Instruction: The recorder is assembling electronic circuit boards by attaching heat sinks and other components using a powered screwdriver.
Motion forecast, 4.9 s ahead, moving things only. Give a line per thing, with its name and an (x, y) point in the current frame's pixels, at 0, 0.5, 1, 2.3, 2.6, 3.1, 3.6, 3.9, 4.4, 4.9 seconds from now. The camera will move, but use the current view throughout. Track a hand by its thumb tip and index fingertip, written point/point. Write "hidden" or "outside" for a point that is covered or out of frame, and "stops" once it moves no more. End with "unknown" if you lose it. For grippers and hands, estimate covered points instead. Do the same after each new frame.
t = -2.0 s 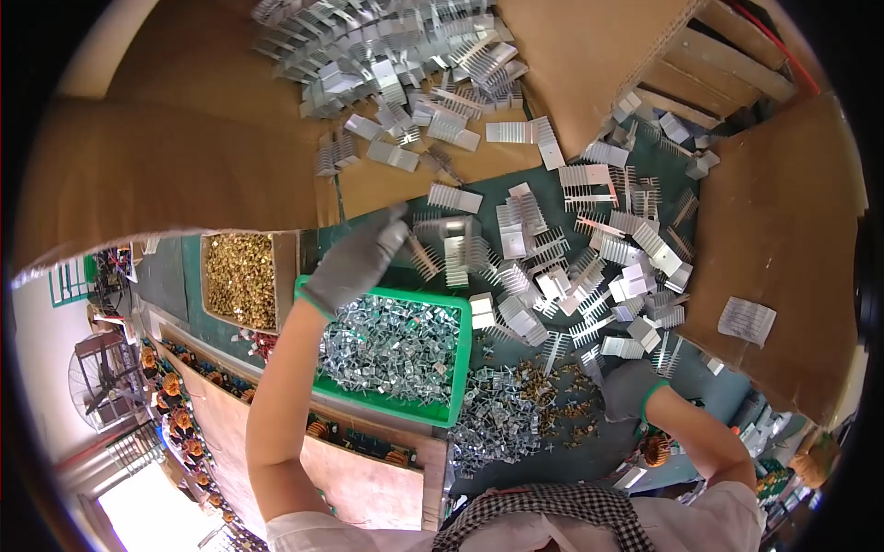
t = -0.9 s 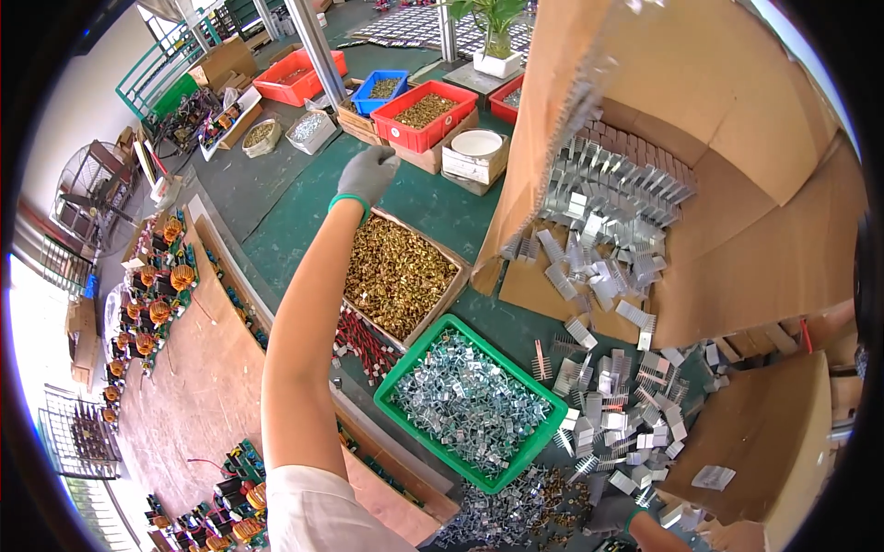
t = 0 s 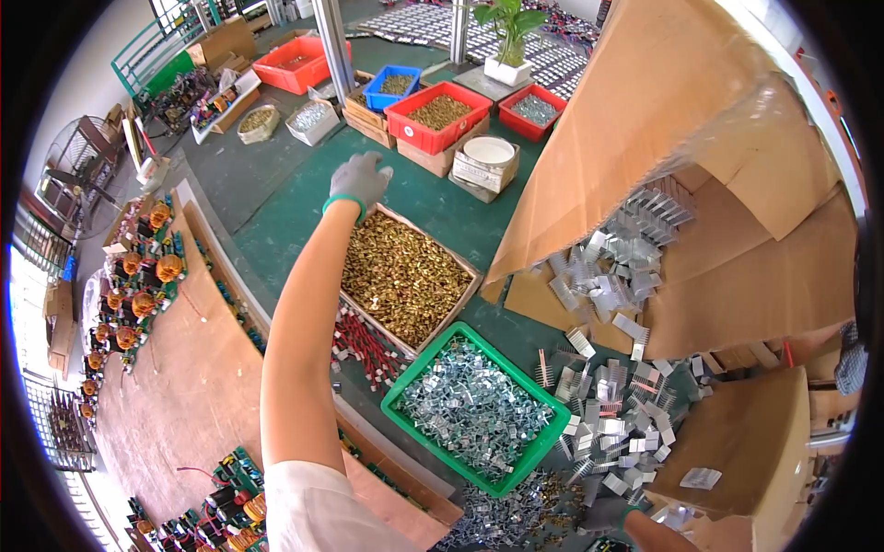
left hand: (388, 171)/(377, 157) (390, 133)/(380, 125) (389, 130)/(386, 108) (370, 116)/(370, 113) (355, 116)/(356, 112) (377, 106)/(376, 106) (358, 170)/(368, 159) (479, 373)/(479, 335) (653, 503)/(633, 501) outside
right hand: (578, 531)/(590, 535) (579, 539)/(578, 518) (591, 543)/(585, 533) (594, 521)/(578, 526) (604, 510)/(591, 511) (596, 500)/(576, 504) (566, 523)/(579, 523) (566, 521)/(564, 520) (672, 537)/(682, 526) outside

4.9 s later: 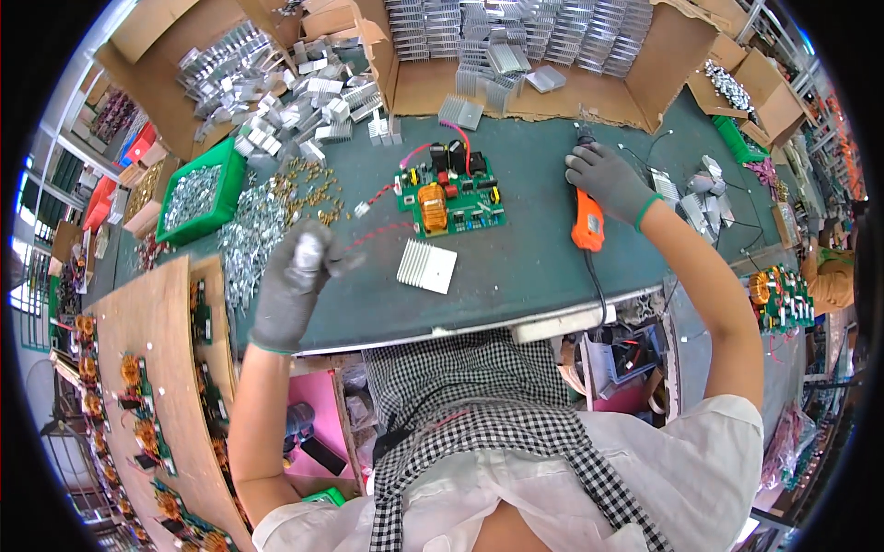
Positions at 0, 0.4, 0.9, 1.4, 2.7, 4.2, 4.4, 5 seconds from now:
orange and black electric screwdriver: (588, 207) (634, 250) (654, 272) (640, 281) (441, 170) (592, 117) (577, 115) (473, 191)
large finned aluminum heat sink: (427, 266) (427, 266) (427, 266) (427, 266) (434, 272) (398, 273) (398, 273) (447, 275)
small brass screw: hidden (413, 305) (454, 299) (454, 297) (384, 254) hidden hidden hidden
left hand: (312, 239)/(329, 244) (418, 317)/(407, 305) (458, 312)/(446, 297) (457, 307)/(446, 295) (454, 302)/(439, 241) (579, 183)/(491, 31) (581, 170)/(517, 68) (463, 295)/(458, 257)
right hand: (595, 189)/(571, 172) (594, 256)/(596, 197) (764, 349)/(737, 116) (707, 399)/(721, 148) (526, 165)/(468, 85) (513, 163)/(525, 118) (500, 169)/(513, 118) (464, 191)/(471, 122)

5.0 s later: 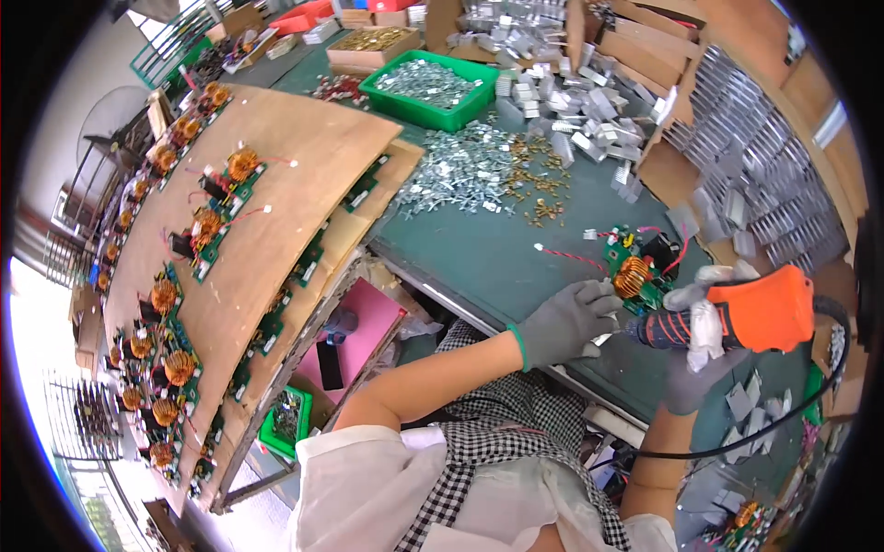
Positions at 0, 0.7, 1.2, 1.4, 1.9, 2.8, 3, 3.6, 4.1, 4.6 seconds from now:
orange and black electric screwdriver: (725, 317) (750, 355) (764, 353) (778, 373) (787, 392) (697, 392) (715, 388) (734, 394) stops
large finned aluminum heat sink: (602, 331) (603, 329) (614, 324) (613, 324) (610, 323) (603, 322) (611, 339) (699, 278) (686, 271) (679, 276)
left hand: (592, 353)/(614, 324) (587, 349)/(614, 318) (603, 334)/(611, 322) (609, 338)/(616, 327) (403, 99)/(408, 80) (583, 319)/(591, 282) (592, 339)/(605, 296) (679, 276)/(701, 258) (669, 274)/(679, 253) (663, 277)/(678, 257)
right hand: (701, 303)/(732, 263) (718, 333)/(758, 305) (729, 331)/(770, 300) (781, 362)/(805, 314) (827, 426)/(818, 342) (685, 400)/(687, 375) (709, 391)/(715, 362) (683, 285)/(695, 251) (671, 277)/(686, 251) (667, 282)/(680, 258)

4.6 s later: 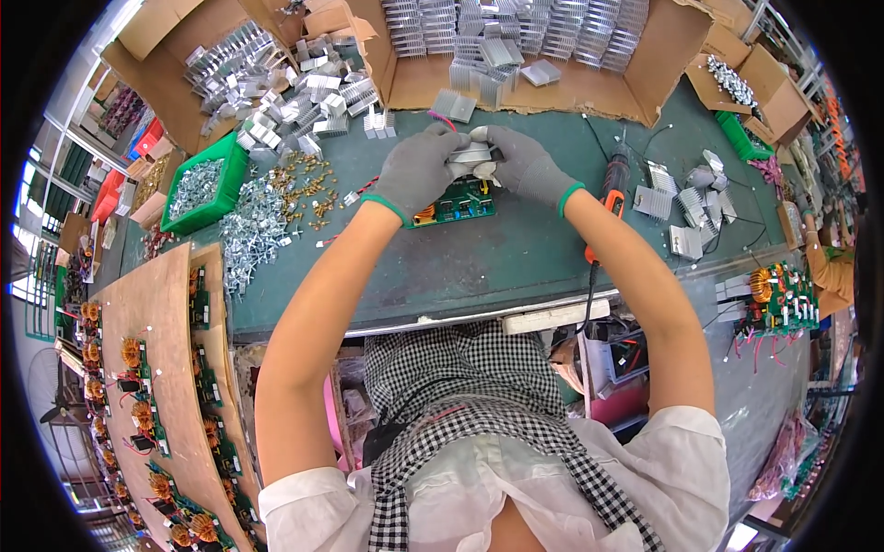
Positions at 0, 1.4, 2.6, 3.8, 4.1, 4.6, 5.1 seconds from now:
orange and black electric screwdriver: (612, 200) (612, 200) (491, 323) (493, 327) (489, 333) (491, 344) (501, 343)
small silver screw with clip: hidden hidden hidden hidden (290, 239) (386, 218) (404, 216)
left hand: (463, 168)/(464, 140) (447, 186)/(444, 142) (517, 363)/(513, 318) (321, 242)/(313, 232) (299, 232)/(291, 227) (382, 232)/(387, 198) (400, 227)/(408, 200)
right hand: (476, 168)/(473, 137) (547, 185)/(562, 136) (525, 410)/(523, 333) (521, 406)/(505, 371) (514, 417)/(509, 377) (513, 428)/(517, 385) (524, 422)/(522, 389)

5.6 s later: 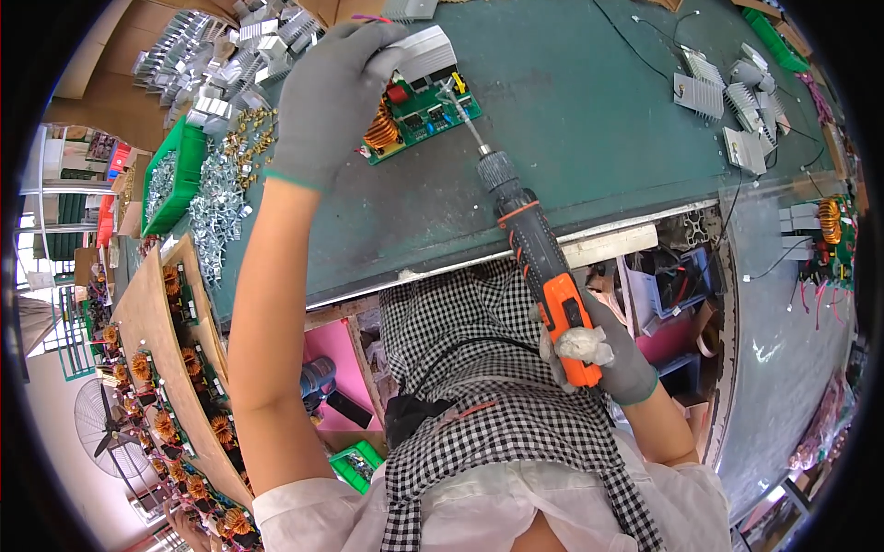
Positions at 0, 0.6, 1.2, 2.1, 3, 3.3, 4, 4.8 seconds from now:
orange and black electric screwdriver: (541, 265) (508, 258) (500, 259) (499, 240) (600, 147) (584, 40) stops
large finned aluminum heat sink: (423, 54) (434, 53) (439, 61) (439, 64) (413, 57) (420, 50) stops
green circuit board with copper coil: (417, 106) (425, 114) (434, 108) (435, 111) (398, 105) (396, 97) stops
small finned aluminum heat sink: hidden hidden hidden hidden hidden (252, 64) (274, 57) (445, 75)
left hand: (399, 51)/(397, 33) (425, 78)/(426, 33) (413, 80)/(417, 39) (414, 86)/(417, 40) (395, 150)/(370, 92) (337, 117)/(331, 84) (280, 74)/(260, 34) (452, 97)/(455, 55)
right hand: (557, 350)/(541, 303) (540, 325)/(502, 310) (537, 316)/(505, 301) (517, 325)/(507, 292) (648, 208)/(611, 204) (618, 129)/(628, 104) (594, 96)/(587, 64) (462, 79)/(457, 48)

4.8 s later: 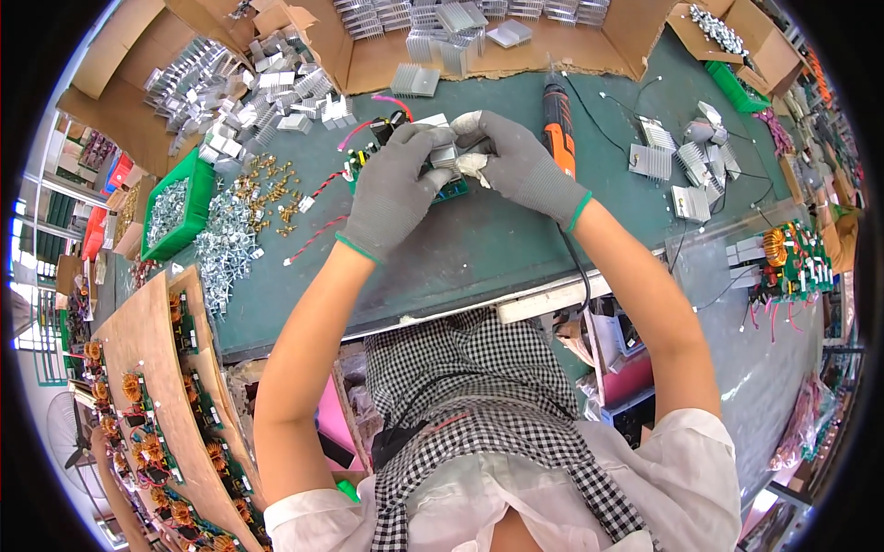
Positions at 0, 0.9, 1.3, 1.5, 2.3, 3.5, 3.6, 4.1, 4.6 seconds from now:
orange and black electric screwdriver: (558, 134) (558, 134) (558, 134) (552, 130) (561, 296) (504, 349) (508, 349) (520, 348) (522, 339)
small brass screw: hidden hidden hidden hidden hidden (394, 218) (404, 216) (409, 222) (463, 192)
left hand: (447, 172)/(451, 137) (454, 179)/(455, 143) (434, 178)/(437, 136) (400, 195)/(387, 152) (294, 195)/(290, 185) (390, 193)/(405, 219) (401, 196)/(414, 222) (421, 202)/(408, 223) (439, 151)/(484, 134)
right hand: (456, 157)/(452, 129) (462, 163)/(452, 139) (489, 161)/(480, 125) (553, 172)/(557, 121) (596, 345)/(544, 325) (522, 440)/(534, 395) (525, 438)/(532, 395) (530, 432)/(551, 383) (527, 399)/(517, 378)

